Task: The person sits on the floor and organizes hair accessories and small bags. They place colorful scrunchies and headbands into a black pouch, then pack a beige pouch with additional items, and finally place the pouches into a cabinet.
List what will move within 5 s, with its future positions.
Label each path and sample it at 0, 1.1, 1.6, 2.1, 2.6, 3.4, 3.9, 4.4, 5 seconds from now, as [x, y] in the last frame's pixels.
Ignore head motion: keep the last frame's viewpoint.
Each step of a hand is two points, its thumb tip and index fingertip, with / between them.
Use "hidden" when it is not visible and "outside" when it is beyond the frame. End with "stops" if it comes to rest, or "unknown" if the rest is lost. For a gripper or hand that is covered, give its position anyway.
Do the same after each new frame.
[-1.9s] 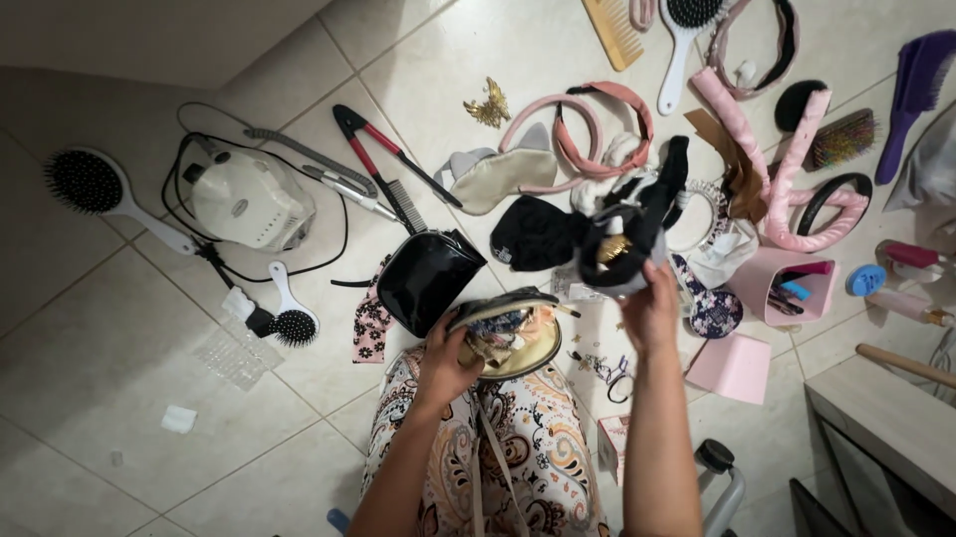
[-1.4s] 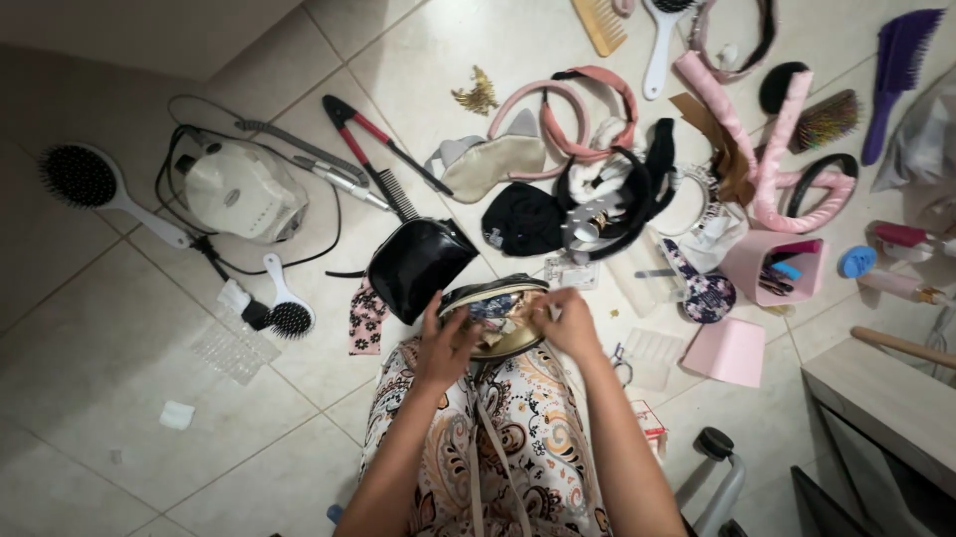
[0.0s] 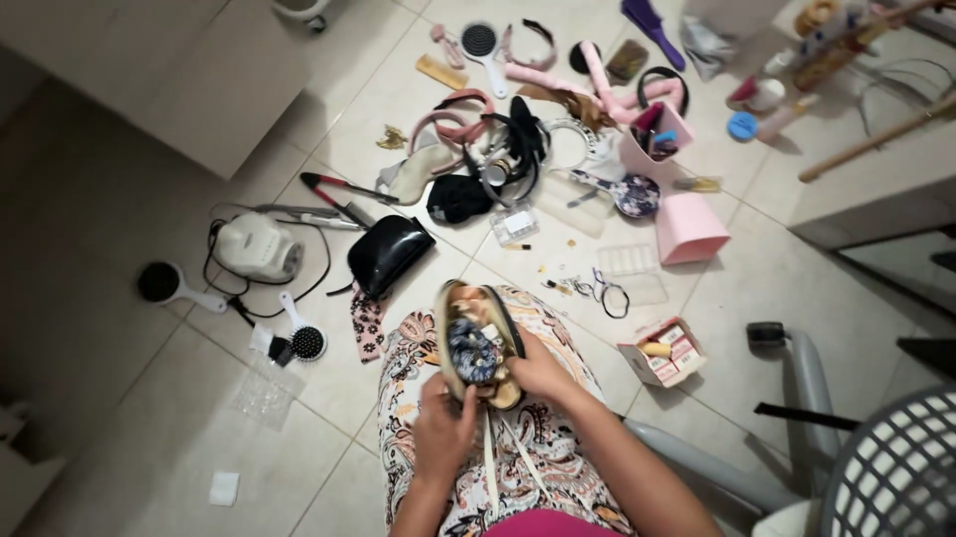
black marble-pattern pouch: [478, 345] [453, 367] [414, 286] [459, 299] [489, 300] [494, 309] [504, 306] [503, 298] [478, 257]
brown satin ribbon bow: [575, 104] [575, 104] [575, 104] [580, 129] [672, 224] [468, 282] [496, 273] [497, 249] [473, 260]
left hand: [472, 392]/[451, 379] [399, 336]/[425, 319] [399, 242]/[420, 233] [435, 216]/[458, 211] [456, 270]/[484, 265] [475, 263]/[498, 258] [486, 261]/[502, 256] [477, 262]/[498, 256] [449, 259]/[477, 246]
right hand: [507, 360]/[493, 323] [480, 380]/[476, 325] [548, 155]/[554, 142] [571, 156]/[584, 143] [653, 282]/[639, 261] [466, 317]/[466, 313] [508, 341]/[505, 302] [493, 308]/[489, 286] [503, 338]/[499, 312]

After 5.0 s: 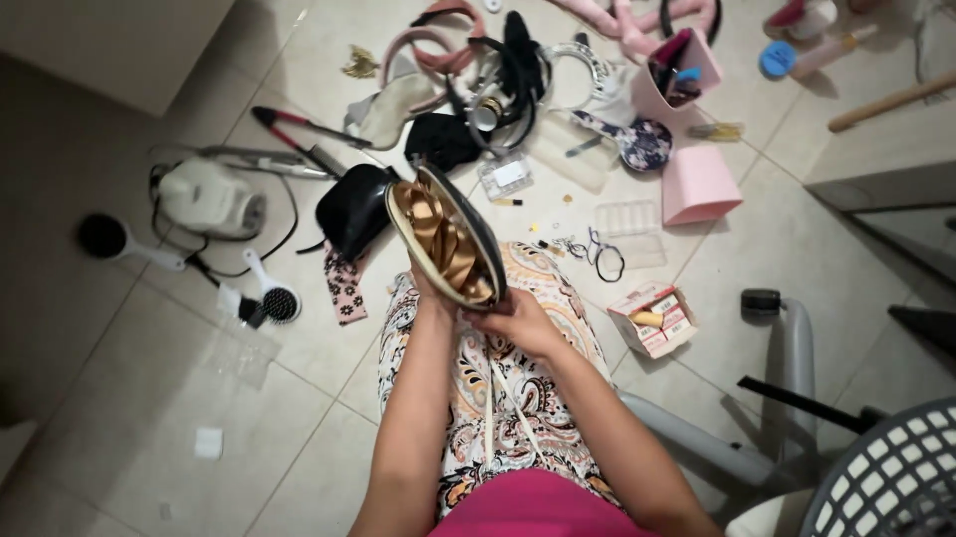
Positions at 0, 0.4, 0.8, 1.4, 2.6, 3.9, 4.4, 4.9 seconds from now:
black marble-pattern pouch: [445, 239] [442, 246] [494, 305] [489, 305] [503, 322] [255, 368] [278, 323] outside
glossy black pouch: [356, 209] [356, 209] [356, 209] [356, 209] [360, 216] [223, 404] [264, 357] outside
left hand: [412, 243]/[444, 225] [419, 237]/[445, 231] [490, 308]/[492, 269] [476, 280]/[459, 245] [368, 241]/[331, 242] outside outside outside
right hand: [477, 329]/[472, 298] [490, 331]/[490, 349] [541, 222]/[532, 234] [487, 234]/[480, 231] [510, 294]/[479, 257] [258, 430]/[252, 361] [276, 367]/[272, 327] outside

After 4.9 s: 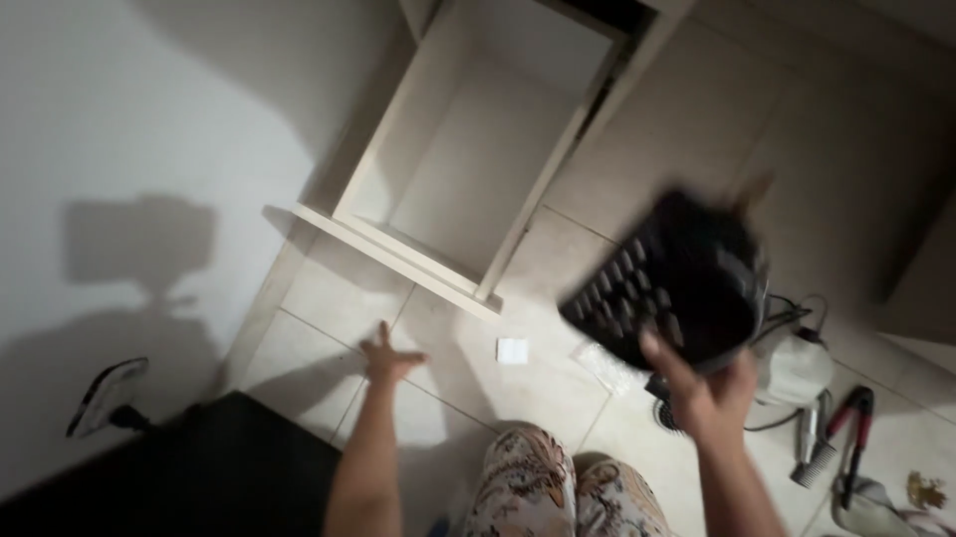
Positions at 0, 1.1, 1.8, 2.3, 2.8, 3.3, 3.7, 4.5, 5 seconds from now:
black marble-pattern pouch: [702, 268] [466, 209] [475, 187] [475, 187] [475, 187] [475, 187] [475, 187] hidden hidden
glossy black pouch: [635, 298] [409, 238] [419, 250] [465, 225] [465, 225] [465, 225] [465, 225] hidden hidden
large white paddle hairbrush: [735, 251] [735, 251] [735, 251] [759, 281] [569, 301] [474, 98] [535, 67] hidden hidden
red and black straightening comb: [841, 440] [841, 440] [841, 440] [841, 440] [841, 440] [841, 440] [841, 440] [778, 430] outside
left hand: [430, 354]/[371, 315] [452, 367]/[394, 332] [450, 370]/[392, 332] [451, 365]/[399, 322] [578, 377]/[544, 328] [464, 148]/[458, 96] [489, 118]/[483, 104] [776, 454]/[792, 455] outside
right hand: [649, 343]/[669, 320] [466, 265]/[460, 250] [431, 263]/[424, 233] [705, 321]/[760, 309] [555, 390]/[572, 357] [583, 446]/[604, 410] [623, 523]/[640, 507] outside outside

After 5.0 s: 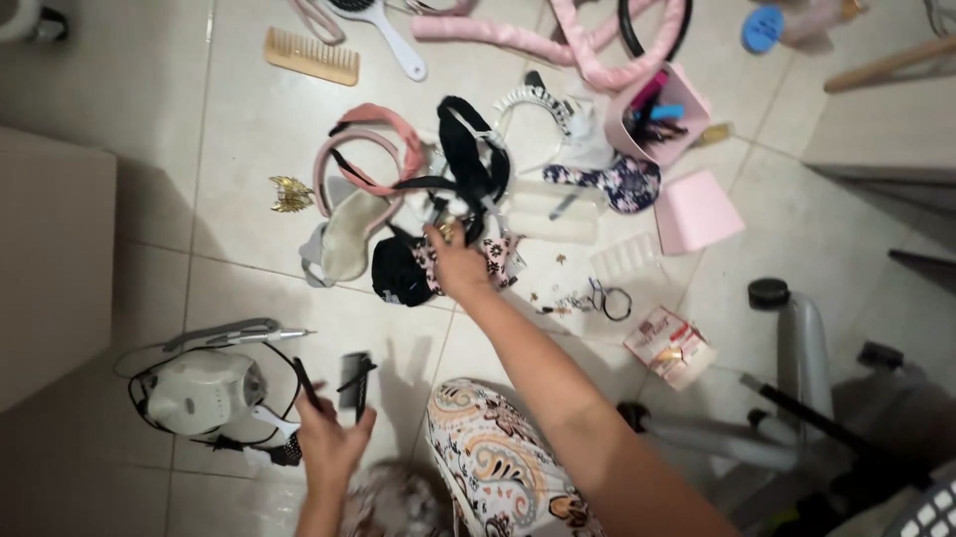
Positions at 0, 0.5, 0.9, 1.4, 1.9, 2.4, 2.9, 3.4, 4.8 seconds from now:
pink floral fabric headband: [485, 264] [513, 289] [568, 336] [585, 317] [585, 317] hidden hidden hidden hidden
red and black straightening comb: [332, 395] [418, 482] [416, 506] [399, 338] [392, 279] [389, 356] [418, 433] [408, 438] outside
plain black headband: [445, 201] [468, 261] [469, 257] [465, 278] [451, 267] [468, 319] [454, 441] [449, 437] [655, 161]
gray pearl-studded headband: [459, 253] [474, 305] [471, 315] [477, 341] [505, 112] [583, 261] [591, 433] [550, 478] [725, 198]
black bow headband: [471, 149] [471, 149] [471, 149] [471, 149] [481, 105] [571, 225] [527, 368] [514, 453] [702, 175]
coral knotted headband: [375, 148] [375, 148] [375, 148] [375, 148] [375, 148] [375, 148] [375, 148] [375, 148] [665, 154]
left hand: [375, 404]/[326, 383] [444, 466]/[436, 452] [433, 468]/[432, 496] [422, 308]/[412, 326] [413, 286]/[395, 282] [426, 338]/[421, 331] [458, 412]/[467, 412] [441, 394]/[443, 397] outside
right hand: [445, 263]/[427, 224] [491, 349]/[472, 325] [600, 364]/[592, 354] [509, 333]/[519, 321] [509, 119]/[524, 112] [575, 290]/[576, 271] [597, 348]/[576, 365] [538, 481]/[520, 432] [638, 215]/[652, 216]

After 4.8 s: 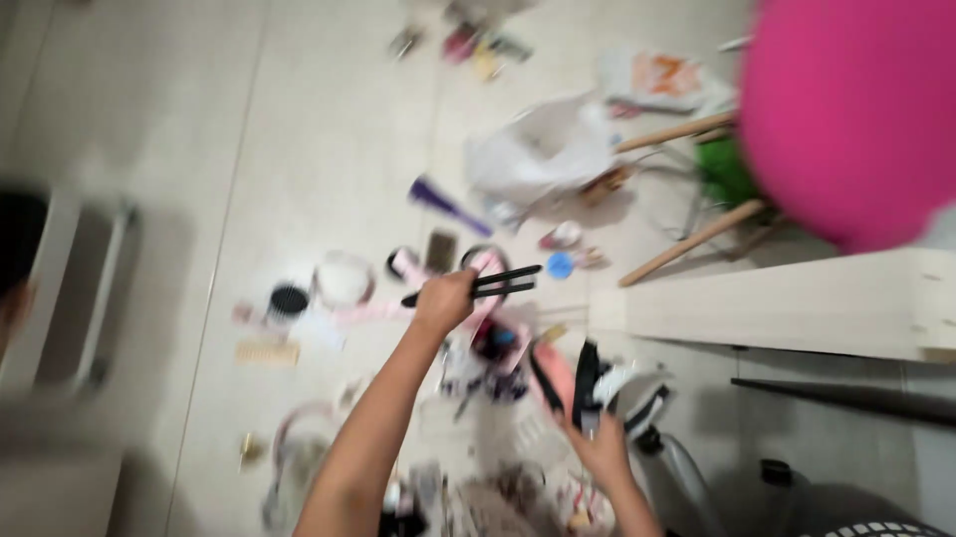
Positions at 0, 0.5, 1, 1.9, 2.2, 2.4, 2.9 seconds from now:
red and black straightening comb: [481, 285] [522, 240] [500, 355] [493, 229] [499, 249] [489, 248] [474, 267]
plain black headband: [550, 380] [637, 379] [561, 249] [556, 273] [544, 269] [531, 302] [507, 305]
gray pearl-studded headband: [609, 395] [683, 396] [651, 290] [552, 290] [546, 292] [531, 316] [538, 295]
black bow headband: [589, 380] [681, 376] [636, 266] [598, 255] [580, 253] [543, 275] [521, 303]
coral knotted headband: [556, 373] [602, 379] [585, 242] [581, 242] [570, 242] [539, 264] [512, 285]
white plastic bag: [541, 152] [524, 162] [507, 264] [525, 286] [526, 298] [523, 308] [521, 314]
left hand: [468, 292]/[471, 283] [507, 239]/[510, 228] [490, 358]/[493, 338] [488, 258]/[492, 246] [488, 290]/[494, 247] [501, 296]/[493, 233] [486, 298]/[469, 230]
right hand: [560, 420]/[576, 416] [613, 417]/[640, 388] [577, 296]/[592, 303] [601, 265]/[599, 265] [588, 271]/[588, 284] [566, 280]/[568, 291] [529, 315]/[525, 305]

